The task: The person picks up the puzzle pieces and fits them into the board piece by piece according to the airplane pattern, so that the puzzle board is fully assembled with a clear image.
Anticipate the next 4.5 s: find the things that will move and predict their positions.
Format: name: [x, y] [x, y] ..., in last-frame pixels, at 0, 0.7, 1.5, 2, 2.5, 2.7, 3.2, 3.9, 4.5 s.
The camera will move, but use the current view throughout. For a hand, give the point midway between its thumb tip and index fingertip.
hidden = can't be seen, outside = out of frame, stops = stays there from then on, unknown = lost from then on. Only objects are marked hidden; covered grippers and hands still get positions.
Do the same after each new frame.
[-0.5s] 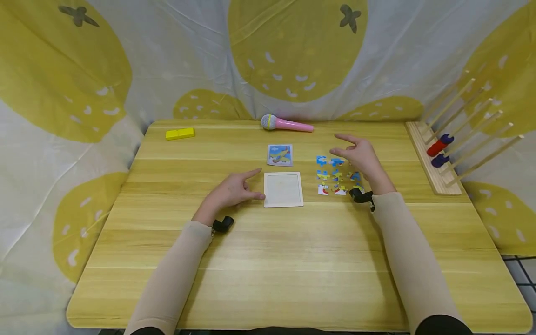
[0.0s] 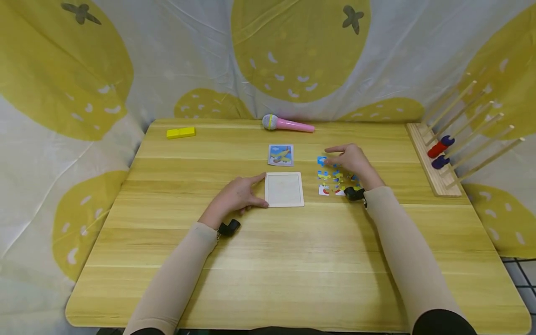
blue cloud corner puzzle piece: [322, 160] [322, 161] [303, 166] [280, 181] stops
right hand: [319, 156] [319, 160] [301, 166] [277, 180] [275, 181] [274, 180] [315, 152] [337, 158] [335, 162]

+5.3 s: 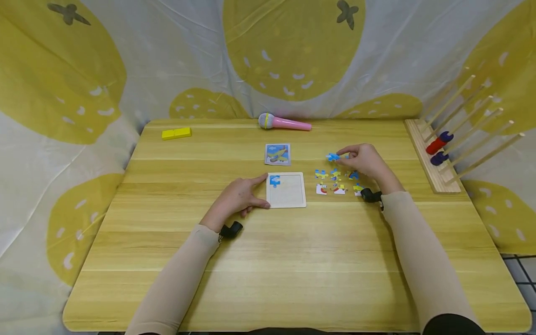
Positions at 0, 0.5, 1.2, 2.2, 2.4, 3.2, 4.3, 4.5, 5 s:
blue sky edge puzzle piece: [333, 157] [293, 173] [286, 178] stops
red airplane tail puzzle piece: [351, 160] [351, 160] [351, 160] [351, 160] [351, 160] [351, 160] [351, 160] [352, 161] [330, 162]
right hand: [330, 159] [291, 175] [281, 179] [278, 180] [279, 179] [352, 157] [349, 160] [350, 161] [328, 165]

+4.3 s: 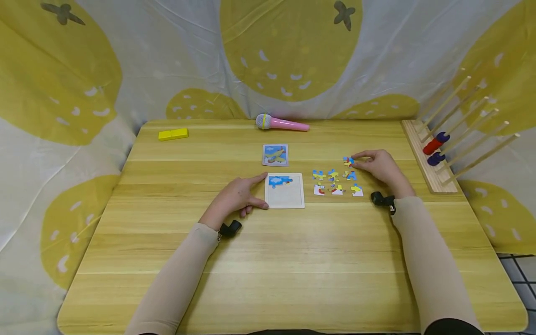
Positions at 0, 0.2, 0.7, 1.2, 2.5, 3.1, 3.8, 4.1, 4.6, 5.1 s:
red airplane tail puzzle piece: [348, 161] [349, 161] [328, 163] [297, 179] stops
right hand: [347, 161] [347, 162] [325, 165] [295, 179] [290, 181] [285, 182] [289, 178] [292, 179] [289, 180] [286, 180]

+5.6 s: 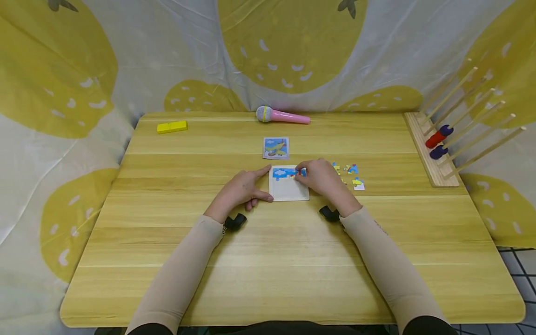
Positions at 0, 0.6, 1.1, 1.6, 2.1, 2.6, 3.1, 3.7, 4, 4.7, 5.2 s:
yellow airplane nose puzzle piece: hidden hidden hidden [319, 169] [320, 169] [319, 168] [284, 181] [279, 182] stops
right hand: [289, 175] [287, 173] [291, 173] [317, 162] [317, 169] [316, 170] [283, 179] [274, 182] [273, 183] [328, 165] [332, 169]

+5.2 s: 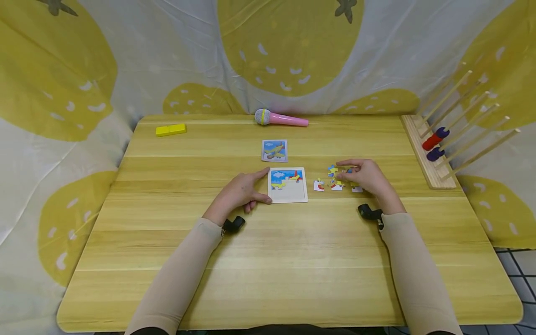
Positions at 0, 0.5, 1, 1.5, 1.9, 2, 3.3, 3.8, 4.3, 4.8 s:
yellow airplane body puzzle piece: [332, 170] [332, 171] [333, 171] [313, 175] [288, 184] stops
right hand: [331, 171] [330, 173] [330, 173] [309, 177] [286, 184] [285, 184] [280, 184] [282, 180] [334, 157] [350, 165]

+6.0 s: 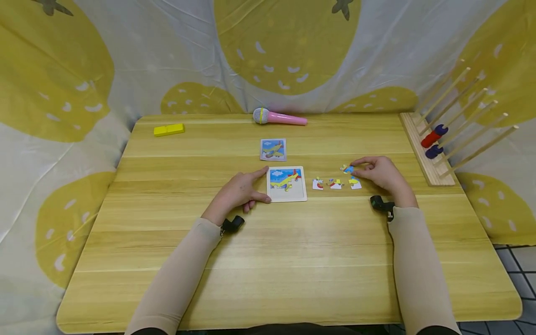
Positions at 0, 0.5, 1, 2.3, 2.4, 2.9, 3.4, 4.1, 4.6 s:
blue and yellow edge puzzle piece: [348, 169] [335, 166] [299, 181] stops
right hand: [346, 169] [331, 167] [298, 183] [288, 184] [288, 184] [289, 183] [303, 174] [315, 185] [314, 185]

